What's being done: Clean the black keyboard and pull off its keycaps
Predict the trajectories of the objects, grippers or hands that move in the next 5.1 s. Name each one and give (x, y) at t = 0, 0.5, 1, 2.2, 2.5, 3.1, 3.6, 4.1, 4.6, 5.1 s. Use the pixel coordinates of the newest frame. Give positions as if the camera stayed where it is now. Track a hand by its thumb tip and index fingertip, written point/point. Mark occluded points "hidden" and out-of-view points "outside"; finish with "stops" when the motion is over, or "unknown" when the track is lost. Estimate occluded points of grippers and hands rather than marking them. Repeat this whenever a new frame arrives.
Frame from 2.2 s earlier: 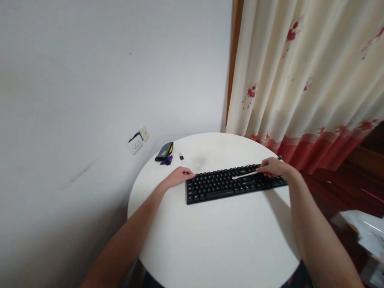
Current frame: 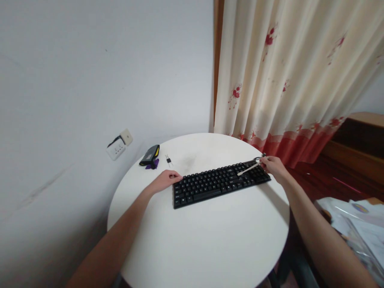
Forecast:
cream-colored toothbrush: (251, 167) (265, 164) (273, 162) (182, 190) (183, 191) (192, 188) (196, 187) (199, 185) (203, 184) (210, 182)
right hand: (259, 159)/(261, 163) (273, 155)/(275, 161) (279, 154)/(282, 158) (196, 176)/(196, 180) (194, 179)/(195, 183) (204, 178)/(203, 181) (209, 178)/(207, 181) (212, 177)/(210, 180) (215, 176)/(212, 179) (221, 175)/(218, 177)

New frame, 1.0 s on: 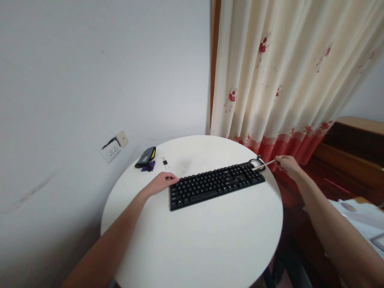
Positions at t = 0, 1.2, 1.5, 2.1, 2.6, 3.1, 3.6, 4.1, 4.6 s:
cream-colored toothbrush: (267, 163) (179, 192) (179, 193) (188, 190) (192, 189) (196, 187) (200, 186) (206, 184) (215, 180)
right hand: (273, 156)/(276, 160) (193, 177)/(192, 182) (191, 181)/(192, 185) (201, 180)/(200, 183) (205, 180)/(204, 183) (208, 179)/(206, 182) (211, 178)/(209, 181) (217, 176)/(215, 179) (226, 172)/(223, 175)

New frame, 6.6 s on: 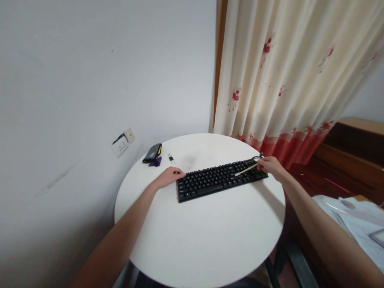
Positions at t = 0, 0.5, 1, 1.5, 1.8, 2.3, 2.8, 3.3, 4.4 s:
cream-colored toothbrush: (248, 169) (258, 166) (270, 162) (279, 160) (268, 150) (194, 182) (189, 189) (195, 187) (210, 183)
right hand: (256, 161)/(258, 167) (265, 159)/(266, 163) (277, 157)/(276, 160) (293, 154)/(291, 157) (281, 146)/(279, 148) (206, 169)/(204, 173) (201, 177)/(200, 180) (208, 177)/(206, 180) (221, 173)/(218, 175)

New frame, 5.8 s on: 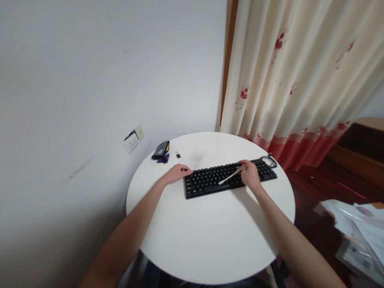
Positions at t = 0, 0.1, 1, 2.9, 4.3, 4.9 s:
cream-colored toothbrush: (232, 175) (233, 175) (258, 170) (293, 161) (206, 199) (201, 198)
right hand: (243, 165)/(237, 163) (244, 165)/(239, 163) (269, 163)/(264, 160) (310, 157)/(306, 154) (225, 200)/(219, 201) (220, 200)/(215, 201)

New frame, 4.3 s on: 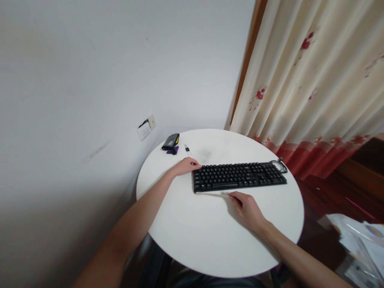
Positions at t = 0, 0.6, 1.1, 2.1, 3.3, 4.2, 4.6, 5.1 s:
cream-colored toothbrush: (213, 194) (208, 192) (213, 192) (235, 189) (276, 186) (303, 178) (290, 162) (280, 158)
right hand: (232, 198)/(226, 198) (228, 196)/(221, 197) (231, 195)/(225, 197) (252, 191)/(248, 192) (293, 190)/(289, 191) (323, 188)/(321, 186) (297, 174)/(291, 178) (287, 170)/(284, 173)

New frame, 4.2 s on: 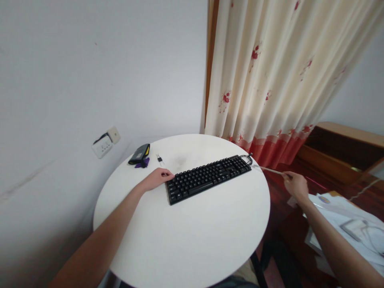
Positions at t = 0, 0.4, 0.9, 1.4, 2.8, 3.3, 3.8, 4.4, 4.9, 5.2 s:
cream-colored toothbrush: (269, 170) (256, 157) (248, 155) (176, 167) (171, 188) (170, 192) (171, 193) (169, 194) (178, 199) (182, 205)
left hand: (176, 177)/(174, 179) (175, 177)/(174, 179) (173, 177)/(170, 183) (171, 174)/(173, 177) (168, 177)/(174, 178) (173, 177)/(174, 179) (173, 180)/(175, 179) (168, 186)/(172, 183) stops
right hand: (284, 175)/(283, 174) (263, 167)/(260, 171) (254, 166)/(253, 168) (188, 179)/(188, 182) (177, 200)/(174, 197) (175, 211)/(171, 199) (177, 212)/(173, 201) (176, 214)/(171, 197) (193, 216)/(182, 202) (196, 223)/(186, 209)

